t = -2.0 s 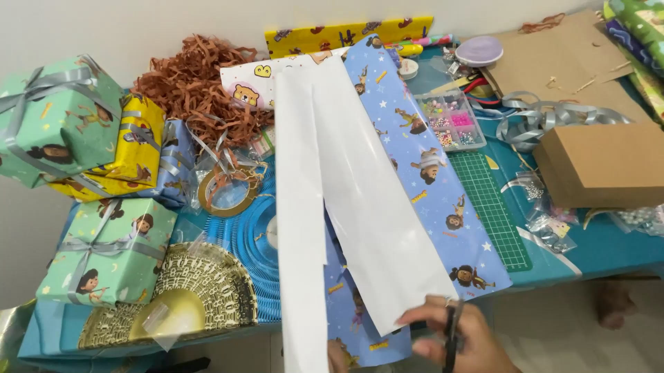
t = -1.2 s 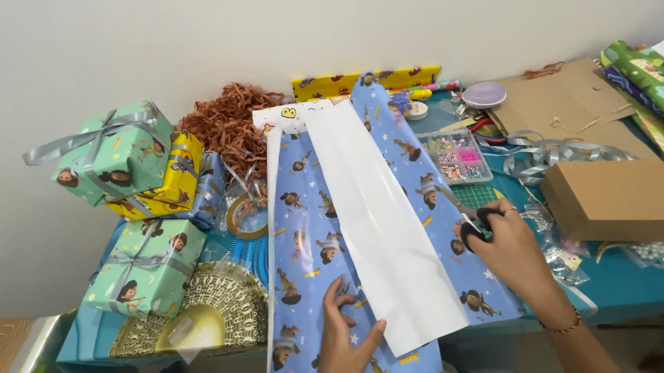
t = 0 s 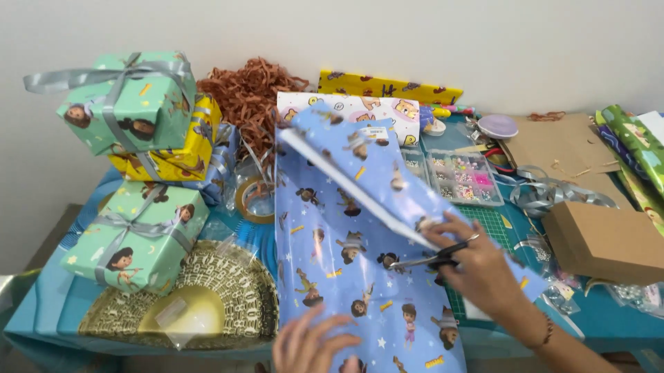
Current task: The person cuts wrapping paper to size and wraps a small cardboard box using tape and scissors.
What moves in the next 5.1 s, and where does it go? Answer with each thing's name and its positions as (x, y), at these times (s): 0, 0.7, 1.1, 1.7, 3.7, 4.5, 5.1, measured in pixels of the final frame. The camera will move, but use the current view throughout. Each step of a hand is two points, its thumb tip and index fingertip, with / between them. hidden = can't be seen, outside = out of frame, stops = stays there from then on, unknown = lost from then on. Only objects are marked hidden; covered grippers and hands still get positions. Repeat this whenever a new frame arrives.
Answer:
black-handled scissors: (436, 258) (407, 74) (523, 120) (570, 173) hidden (568, 184) (568, 184)
blue cartoon wrapping paper sheet with barcode label: (353, 264) (353, 264) (353, 264) (353, 264) (522, 219) (433, 271) (449, 270)
folded length of blue cartoon wrapping paper: (394, 197) (348, 69) (367, 84) stops
left hand: (355, 352)/(359, 340) (287, 317)/(277, 287) (280, 321)/(281, 285) (255, 295)/(252, 315) (300, 66)/(279, 88) (317, 312)/(376, 304) (311, 320)/(380, 315)
right hand: (439, 263)/(425, 233) (414, 87)/(415, 75) (523, 128)/(525, 109) (573, 166)/(585, 160) outside (509, 328)/(492, 326) (525, 369)/(499, 330)

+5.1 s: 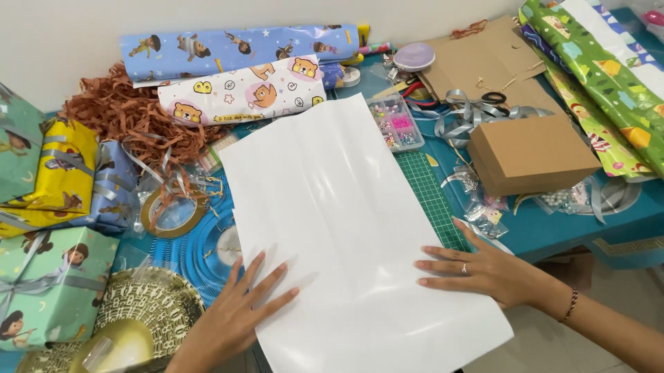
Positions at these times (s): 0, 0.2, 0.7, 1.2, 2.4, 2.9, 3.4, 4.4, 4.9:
blue cartoon wrapping paper sheet with barcode label: (351, 236) (338, 250) (315, 239) (315, 239) (315, 239) (315, 239) (316, 234) (312, 206) (322, 213)
small brown cardboard box: (533, 154) (533, 154) (524, 153) (553, 112) (321, 243) (323, 238) (327, 246) (299, 235) (299, 235)
left hand: (245, 316)/(300, 295) outside/(322, 344) outside/(309, 335) (288, 358)/(305, 341) (284, 341)/(305, 343) (280, 346)/(303, 351) outside (245, 297)/(264, 288) (235, 332)/(249, 317)
right hand: (455, 304)/(420, 277) (478, 286)/(429, 261) (533, 194)/(511, 163) (540, 183)/(557, 142) (348, 271)/(313, 274) (353, 268)/(316, 273) (359, 308)/(334, 293) (508, 286)/(434, 220) (471, 258)/(450, 259)

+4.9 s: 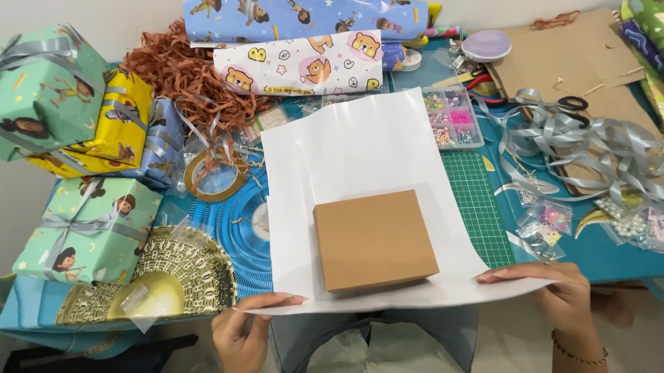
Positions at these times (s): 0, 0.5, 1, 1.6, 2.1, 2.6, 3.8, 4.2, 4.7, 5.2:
small brown cardboard box: (375, 240) (375, 240) (375, 240) (375, 240) (374, 200) (378, 194) (367, 205) stops
left hand: (267, 307)/(281, 294) (265, 282)/(269, 284) (266, 288)/(277, 273) (275, 261)/(267, 289) (378, 236)/(356, 177) (375, 231)/(364, 202) (333, 129)/(321, 111) (333, 113)/(322, 113) (319, 118)/(306, 117) (287, 113)/(278, 135)
right hand: (524, 278)/(497, 273) (509, 246)/(501, 255) (505, 233)/(517, 263) (482, 212)/(472, 222) (474, 207)/(465, 220) (463, 241)/(451, 221) (374, 270)/(365, 225) stops

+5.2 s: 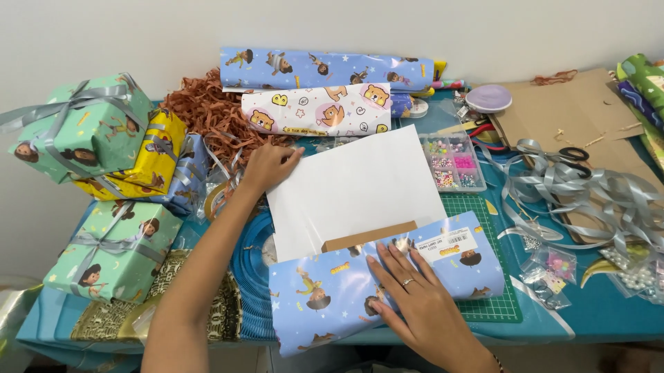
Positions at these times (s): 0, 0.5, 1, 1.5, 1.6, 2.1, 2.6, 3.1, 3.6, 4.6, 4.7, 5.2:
blue cartoon wrapping paper sheet with barcode label: (373, 243) (371, 243) (376, 250) (379, 265) (379, 265) (369, 252) (370, 252) (372, 251) (376, 273) (378, 288) (378, 281) (371, 284)
left hand: (302, 150)/(293, 169) (303, 153)/(279, 159) (321, 192)/(306, 193) (344, 261)/(321, 252) (333, 263)/(313, 248) (297, 263)/(296, 237) (276, 260)/(289, 248) (324, 182)/(353, 200) (367, 244)/(395, 224) (320, 323)/(335, 279) (288, 325)/(297, 265) (286, 287)/(282, 280)
right hand: (373, 301)/(367, 256) (373, 303)/(367, 256) (372, 305)/(367, 259) (374, 307)/(366, 264) (375, 307)/(365, 264) (374, 303)/(362, 261) (376, 303)/(364, 261) (378, 301)/(368, 259) (372, 304)/(363, 263) (388, 290)/(386, 274) (394, 290)/(396, 276) (404, 280)/(398, 278)

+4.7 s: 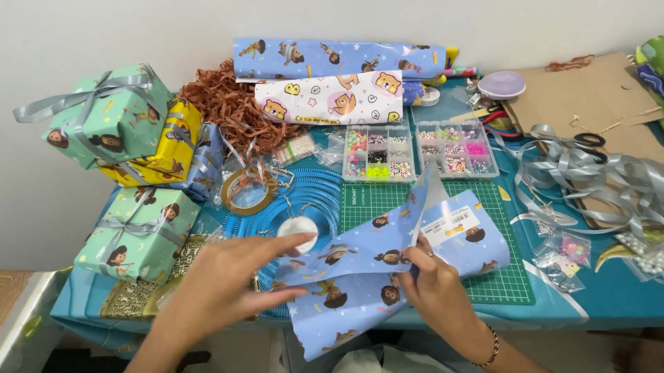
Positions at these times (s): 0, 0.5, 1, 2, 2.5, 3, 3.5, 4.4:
left hand: (304, 297)/(312, 240) (300, 265)/(296, 259) (291, 253)/(284, 250) (347, 263)/(369, 235) (362, 280)/(389, 244) (363, 294)/(391, 256) (366, 298)/(393, 263) (368, 291)/(395, 258)
right hand: (405, 270)/(408, 255) (415, 260)/(409, 257) (420, 260)/(418, 256) (407, 267)/(418, 263) (401, 298)/(396, 277) (441, 265)/(437, 256) (443, 180)/(423, 170) (446, 179)/(437, 179)

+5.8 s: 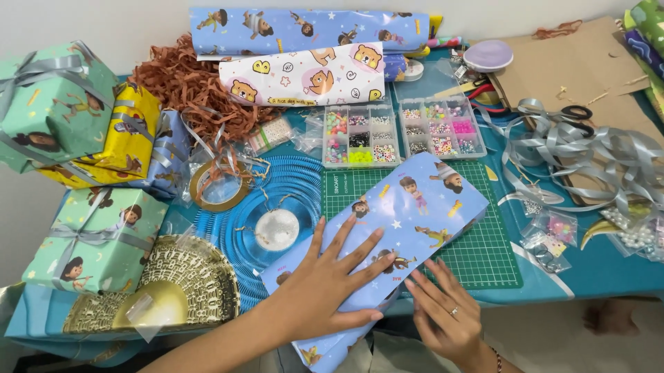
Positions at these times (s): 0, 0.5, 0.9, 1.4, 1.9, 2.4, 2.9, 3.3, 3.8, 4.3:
left hand: (380, 317)/(396, 254) (378, 313)/(395, 253) (384, 306)/(398, 256) (384, 304)/(399, 254) (338, 244)/(351, 206) (282, 298)/(303, 263) (275, 312)/(281, 286) (277, 323)/(279, 309) (288, 323)/(298, 311) (287, 280)/(313, 282)
right hand: (422, 299)/(410, 283) (418, 291)/(404, 270) (415, 290)/(406, 281) (414, 276)/(401, 261) (421, 281)/(405, 260) (426, 274)/(410, 259) (425, 274)/(410, 261) (425, 270)/(408, 260) (426, 264)/(409, 259) (422, 268)/(408, 262)

